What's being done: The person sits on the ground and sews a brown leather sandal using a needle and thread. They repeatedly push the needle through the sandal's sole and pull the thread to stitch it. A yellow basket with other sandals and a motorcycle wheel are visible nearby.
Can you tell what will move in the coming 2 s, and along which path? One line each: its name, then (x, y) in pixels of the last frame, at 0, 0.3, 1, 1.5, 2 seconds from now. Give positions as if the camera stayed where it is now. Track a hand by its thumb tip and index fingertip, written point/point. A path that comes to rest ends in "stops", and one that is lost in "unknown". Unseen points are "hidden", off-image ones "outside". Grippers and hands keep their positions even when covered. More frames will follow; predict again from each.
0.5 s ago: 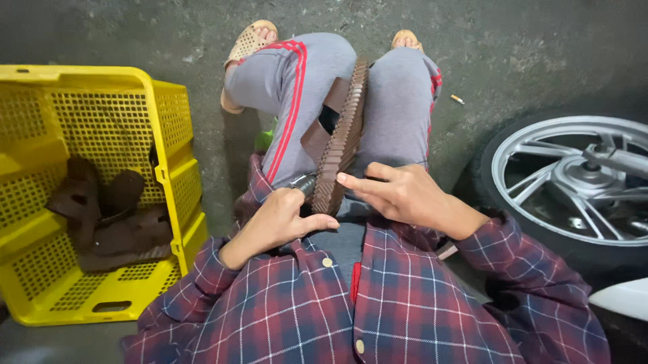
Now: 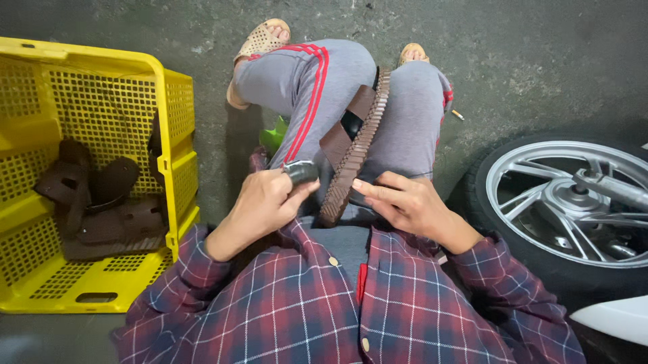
left hand: (315, 186)/(296, 194) (315, 175)/(292, 188) (331, 209)/(320, 187) (337, 218)/(300, 219) (337, 217)/(300, 218)
right hand: (370, 197)/(356, 188) (372, 198)/(357, 188) (375, 196)/(360, 190) (363, 192)/(352, 189) (358, 190)/(348, 188)

